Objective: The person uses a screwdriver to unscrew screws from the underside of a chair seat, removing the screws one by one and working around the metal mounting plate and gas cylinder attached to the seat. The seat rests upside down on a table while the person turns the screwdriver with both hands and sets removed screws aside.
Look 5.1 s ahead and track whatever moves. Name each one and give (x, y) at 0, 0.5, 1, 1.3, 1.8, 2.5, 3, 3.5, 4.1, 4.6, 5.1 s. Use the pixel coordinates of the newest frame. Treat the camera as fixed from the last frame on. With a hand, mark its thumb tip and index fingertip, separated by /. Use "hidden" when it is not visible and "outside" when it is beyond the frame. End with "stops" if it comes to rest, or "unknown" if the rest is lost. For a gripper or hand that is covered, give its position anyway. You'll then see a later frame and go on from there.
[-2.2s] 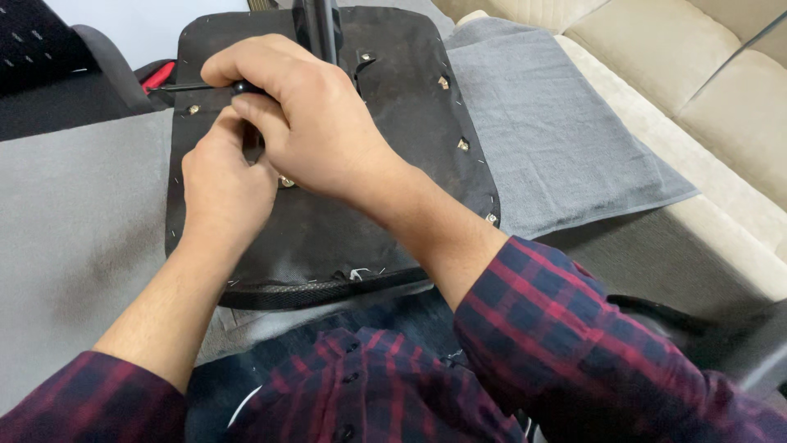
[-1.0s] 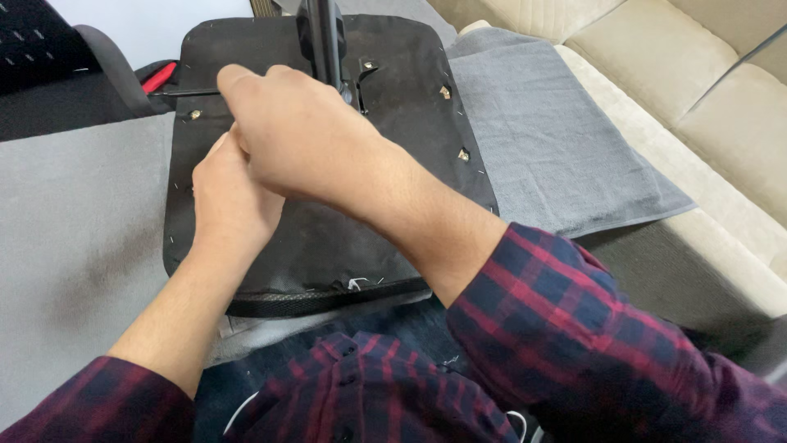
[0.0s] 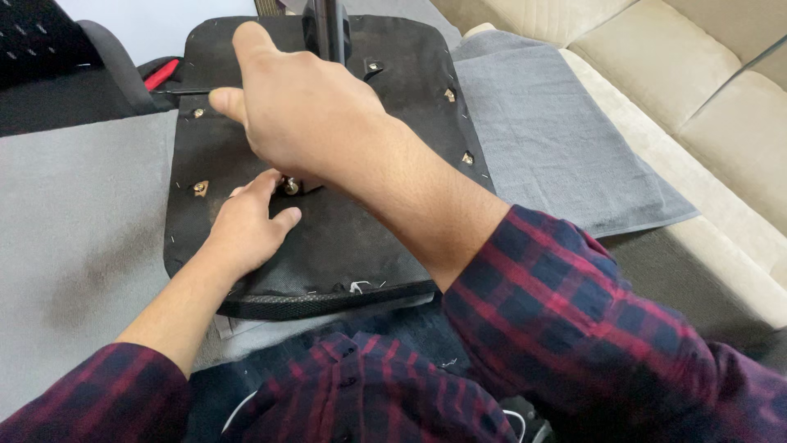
black-handled screwdriver: hidden (283, 157) (294, 141) (300, 131) (311, 114) (318, 120) (305, 114) (316, 113) (294, 112) stops
left hand: (295, 213)/(278, 173) (287, 210)/(282, 171) (288, 210)/(285, 183) (291, 208)/(285, 186) (287, 200)/(288, 175) (284, 200)/(287, 172) (283, 206)/(286, 178) (297, 191)/(288, 183) (299, 189)/(295, 176) stops
right hand: (237, 104)/(274, 78) (271, 108)/(254, 74) (258, 151)/(240, 94) (271, 188)/(249, 126) (304, 115)/(311, 69) (314, 116)/(319, 61) (288, 108)/(294, 57) (305, 93)/(322, 35) (286, 110)/(277, 38) (288, 109)/(276, 33) (294, 110)/(264, 34)

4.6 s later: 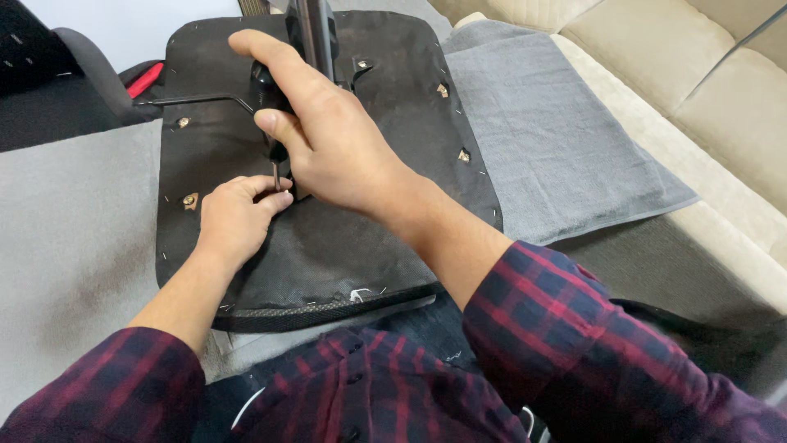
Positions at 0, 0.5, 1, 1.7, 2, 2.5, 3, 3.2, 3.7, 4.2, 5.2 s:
black-handled screwdriver: (271, 121) (269, 118) (246, 118) (256, 126) (253, 130) (249, 135) (256, 136) (255, 142) (249, 140) (246, 134) (253, 127)
right hand: (264, 115)/(246, 40) (271, 116)/(235, 42) (232, 130)/(206, 57) (240, 124)/(204, 57) (238, 121)/(205, 62) (225, 107)/(197, 65) (237, 103)/(219, 61) (228, 128)/(219, 87) (221, 122)/(202, 76) (224, 113)/(205, 78) (222, 115)/(215, 67)

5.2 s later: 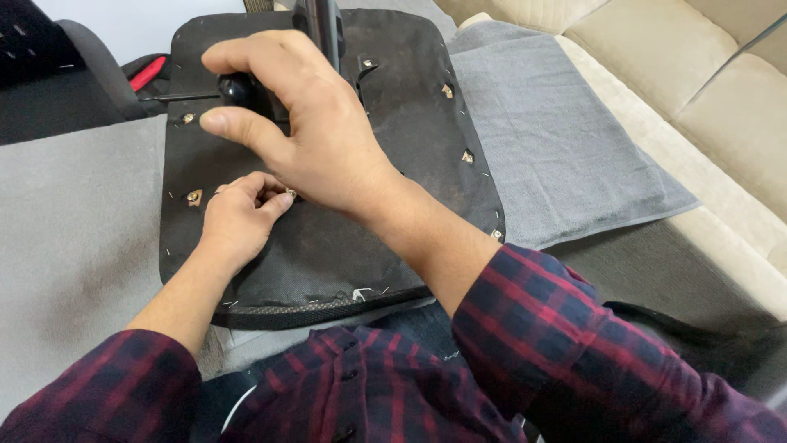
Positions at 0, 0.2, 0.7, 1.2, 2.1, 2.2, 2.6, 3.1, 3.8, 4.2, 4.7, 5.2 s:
black-handled screwdriver: (256, 123) (257, 123) (280, 123) (286, 120) (282, 119) (282, 116) (285, 115) (294, 116) (290, 118) (285, 115) stops
left hand: (288, 199)/(283, 193) (285, 199)/(281, 192) (290, 195)/(282, 192) (293, 199)/(282, 196) (294, 200)/(281, 198) (293, 198)/(282, 197) (289, 200)/(282, 189) (290, 197)/(281, 192) (283, 197)/(277, 193) (286, 199)/(278, 197) (285, 196)/(274, 198) (284, 199)/(271, 181)
right hand: (225, 110)/(218, 61) (230, 104)/(216, 65) (262, 74)/(245, 48) (276, 68)/(263, 23) (260, 72)/(252, 29) (259, 83)/(257, 33) (262, 75)/(265, 28) (284, 73)/(288, 29) (281, 80)/(284, 39) (274, 71)/(269, 30) (282, 60)/(267, 25) (278, 61)/(265, 26)

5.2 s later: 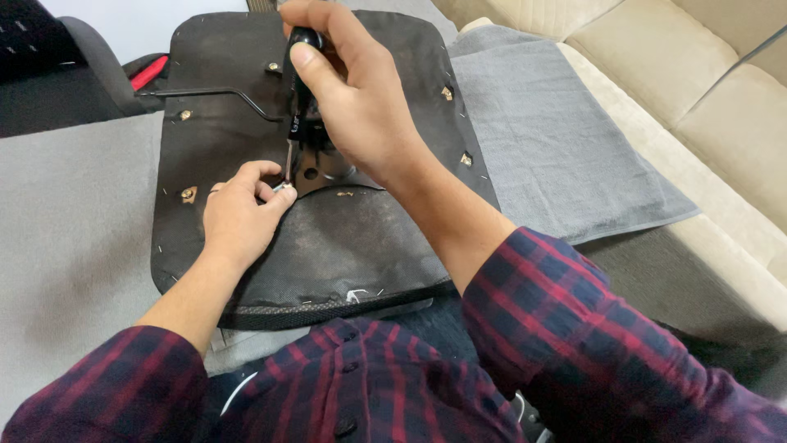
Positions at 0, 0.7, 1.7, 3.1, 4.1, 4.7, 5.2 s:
black-handled screwdriver: (299, 103) (277, 118) (265, 125) (277, 126) (253, 115) (244, 118) (287, 113)
right hand: (292, 54)/(281, 19) (260, 74)/(242, 36) (243, 135)/(230, 76) (264, 103)/(248, 50) (223, 120)/(217, 58) (227, 113)/(199, 77) (291, 92)/(274, 51)

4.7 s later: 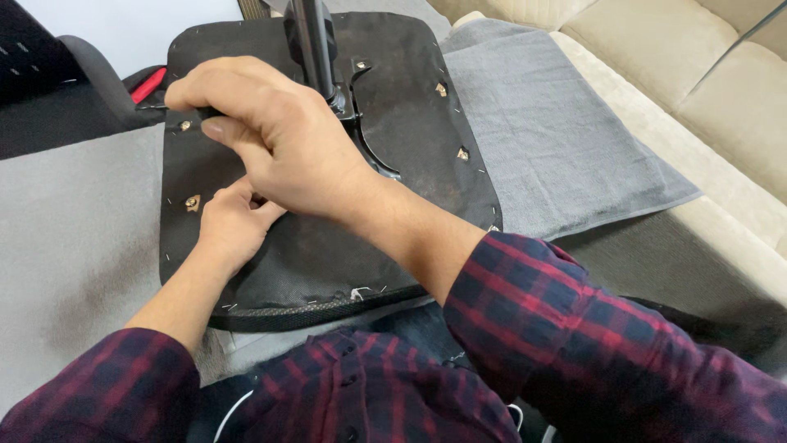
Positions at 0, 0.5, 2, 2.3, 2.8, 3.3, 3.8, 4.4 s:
black-handled screwdriver: (228, 133) (273, 125) (305, 98) (346, 122) (376, 141) (442, 148) (399, 196) (367, 194)
brass screw with washer: hidden (282, 192) (274, 201) (269, 202) (265, 201) (268, 196) (247, 175) (247, 175)
left hand: (290, 201)/(274, 192) (283, 198)/(276, 180) (282, 207)/(273, 199) (277, 203)/(276, 193) (277, 194)/(265, 194) (264, 185)/(261, 184) (275, 197)/(268, 168) (284, 230)/(289, 215)
right hand: (211, 129)/(179, 95) (275, 104)/(256, 65) (321, 40)/(321, 31) (373, 66)/(378, 45) (423, 102)/(436, 85) (510, 127)/(522, 117) (456, 176)/(465, 167) (399, 172)/(419, 164)

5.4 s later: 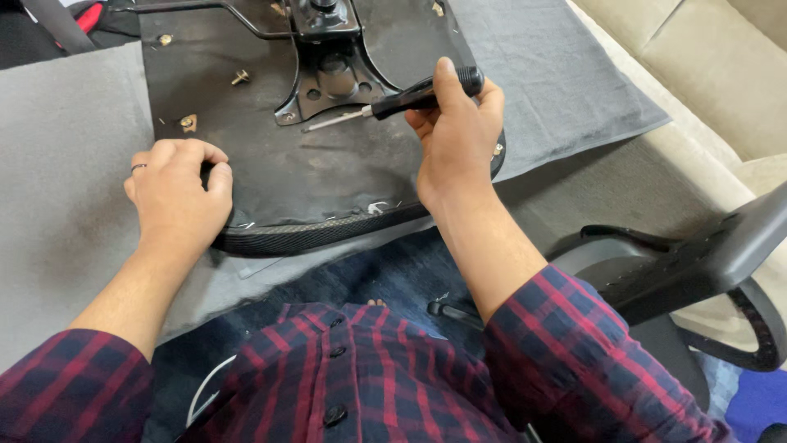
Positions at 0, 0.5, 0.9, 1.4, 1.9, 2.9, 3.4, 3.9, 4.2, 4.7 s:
black-handled screwdriver: (400, 103) (389, 101) (420, 70) (444, 52) (442, 58) (434, 48) (401, 35) (401, 34) (409, 39) (415, 45)
left hand: (223, 172)/(220, 166) (265, 165)/(269, 137) (321, 158)/(326, 117) (363, 159)/(377, 110) (366, 157)/(375, 106) (364, 153)/(374, 108) (359, 153)/(366, 107) stops
right hand: (448, 65)/(456, 72) (439, 59)/(448, 68) (460, 27)/(487, 10) (450, 16)/outside (442, 29)/(473, 3) (431, 31)/outside (392, 3)/(423, 2) (394, 12)/(420, 5) (402, 9)/(429, 7) (413, 16)/(441, 17)

